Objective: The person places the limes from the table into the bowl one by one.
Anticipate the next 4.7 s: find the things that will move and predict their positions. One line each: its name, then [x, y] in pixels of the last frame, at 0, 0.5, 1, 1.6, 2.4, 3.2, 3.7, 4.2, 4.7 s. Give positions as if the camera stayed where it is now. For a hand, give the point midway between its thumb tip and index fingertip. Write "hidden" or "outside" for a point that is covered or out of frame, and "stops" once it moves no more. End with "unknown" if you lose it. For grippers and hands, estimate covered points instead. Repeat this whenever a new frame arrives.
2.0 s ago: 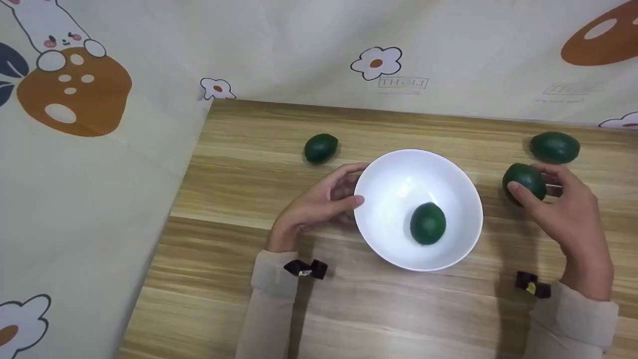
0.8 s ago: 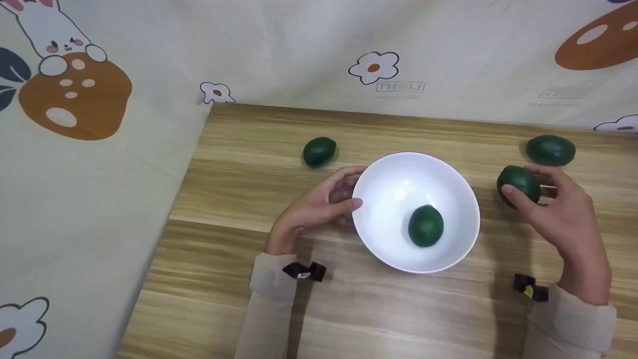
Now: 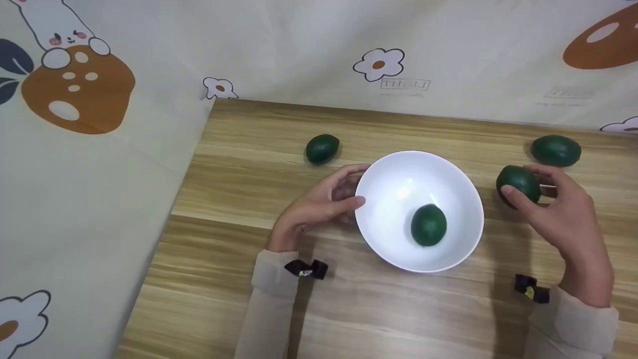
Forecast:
dark green lime: [518, 186] [519, 187] [520, 185] [517, 184] [510, 184] [501, 185] [499, 187] [493, 189] [485, 192]
right hand: [512, 180] [512, 181] [514, 180] [510, 179] [502, 179] [492, 181] [489, 183] [482, 186] [475, 188]

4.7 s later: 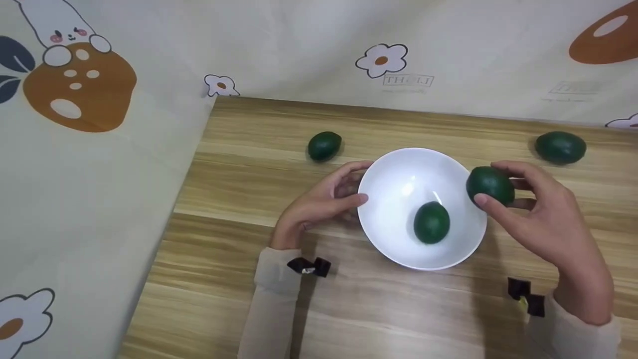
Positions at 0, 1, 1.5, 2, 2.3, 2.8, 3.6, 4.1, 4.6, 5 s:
dark green lime: [489, 188] [471, 192] [462, 192] [453, 194] [448, 195] [444, 193] [434, 194] [432, 193] [431, 193] [415, 188]
right hand: [479, 185] [459, 189] [450, 191] [441, 194] [434, 196] [430, 194] [419, 197] stops

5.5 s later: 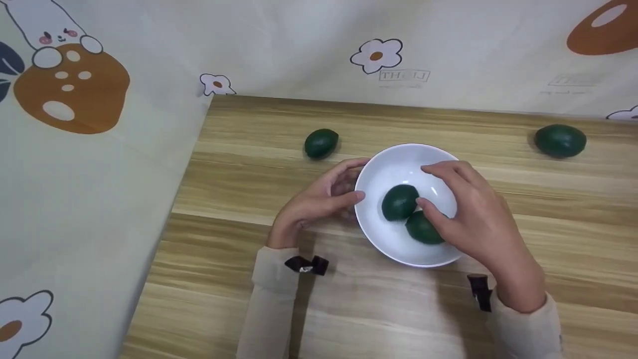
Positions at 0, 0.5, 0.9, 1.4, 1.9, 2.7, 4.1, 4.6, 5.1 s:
right hand: [417, 191] [430, 183] [438, 178] [450, 173] [465, 165] [487, 155] [534, 140] [538, 136] [551, 131]

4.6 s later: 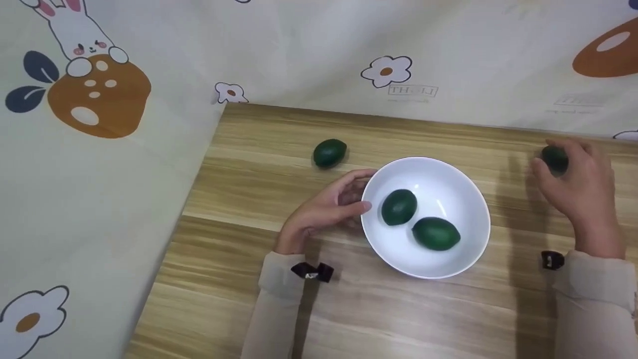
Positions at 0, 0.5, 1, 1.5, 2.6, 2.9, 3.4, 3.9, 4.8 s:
dark green lime: [564, 160] [564, 160] [566, 158] [564, 159] [556, 162] [557, 163] [556, 164] [554, 163] [544, 167]
right hand: [543, 153] [557, 149] [571, 149] [569, 152] [557, 158] [557, 160] [555, 160] [553, 160] [542, 165]

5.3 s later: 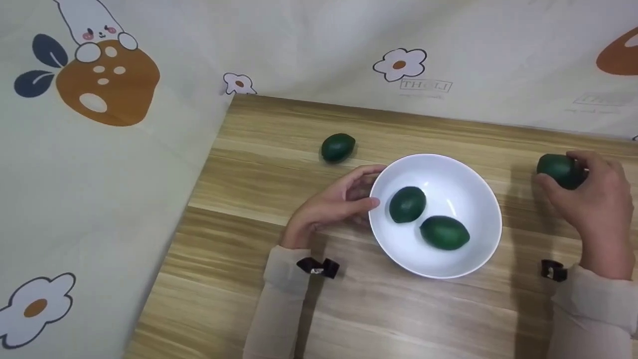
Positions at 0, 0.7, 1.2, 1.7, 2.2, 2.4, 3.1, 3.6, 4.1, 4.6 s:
dark green lime: [561, 172] [559, 178] [552, 183] [541, 184] [535, 183] [532, 184] [533, 184] [528, 184] [518, 186] [508, 187]
right hand: [556, 168] [554, 175] [546, 180] [535, 181] [528, 179] [525, 179] [525, 182] [520, 182] [509, 184] [500, 185]

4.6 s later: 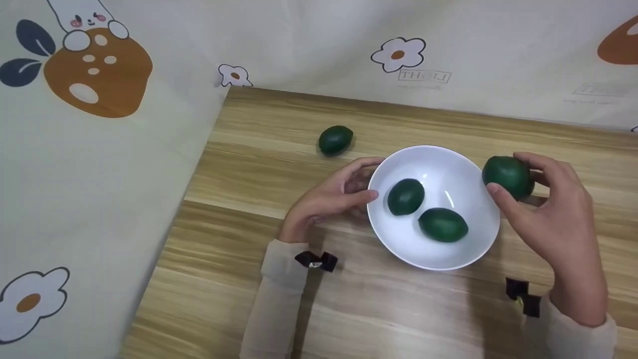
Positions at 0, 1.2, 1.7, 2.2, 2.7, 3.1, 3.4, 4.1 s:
dark green lime: [507, 178] [501, 183] [491, 186] [482, 188] [478, 190] [470, 191] [464, 192] [454, 192]
right hand: [499, 176] [489, 180] [479, 186] [469, 189] [464, 190] [457, 191] [453, 190] [443, 191]

